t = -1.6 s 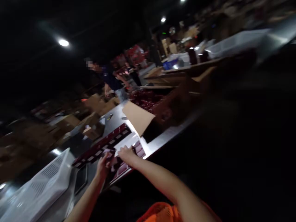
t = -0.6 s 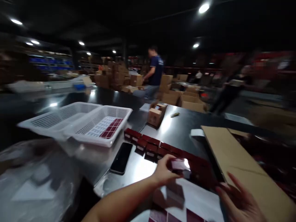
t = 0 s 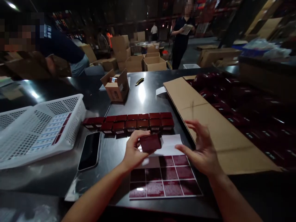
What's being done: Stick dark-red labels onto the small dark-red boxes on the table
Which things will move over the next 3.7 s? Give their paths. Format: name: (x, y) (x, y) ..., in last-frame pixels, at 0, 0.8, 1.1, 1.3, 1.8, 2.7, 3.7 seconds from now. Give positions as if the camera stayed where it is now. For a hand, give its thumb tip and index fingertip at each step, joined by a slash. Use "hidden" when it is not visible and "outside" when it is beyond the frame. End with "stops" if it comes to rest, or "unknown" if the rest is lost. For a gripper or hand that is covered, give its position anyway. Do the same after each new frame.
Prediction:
small dark-red box: (150, 143) (156, 147) (159, 150) (155, 147) (157, 150) (157, 153) (156, 151)
dark-red label: (189, 125) (173, 125) (168, 126) (174, 129) (161, 146) (158, 150) (157, 148)
left hand: (155, 150)/(149, 135) (159, 159)/(157, 136) (162, 159)/(158, 142) (159, 155)/(155, 139) (160, 157)/(156, 141) (161, 156)/(158, 143) (164, 158)/(160, 142)

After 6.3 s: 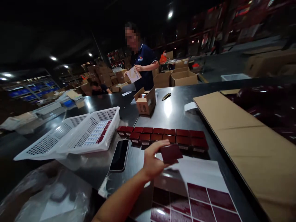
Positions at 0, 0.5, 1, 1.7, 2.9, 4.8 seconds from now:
small dark-red box: (170, 154) (143, 128) (166, 150) (188, 165) (187, 173) hidden
dark-red label: (172, 153) (143, 126) (166, 149) (188, 164) hidden hidden
left hand: (179, 162)/(169, 143) (150, 130)/(139, 123) (174, 160)/(165, 141) (188, 174)/(183, 159) (186, 188)/(184, 156) (145, 148)/(145, 145)

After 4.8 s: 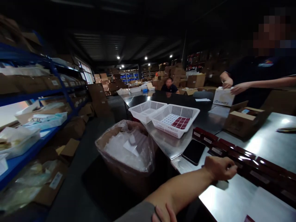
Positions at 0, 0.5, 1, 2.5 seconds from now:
large plastic-lined cardboard bin: (127, 154) (127, 154) (127, 154) (90, 175)

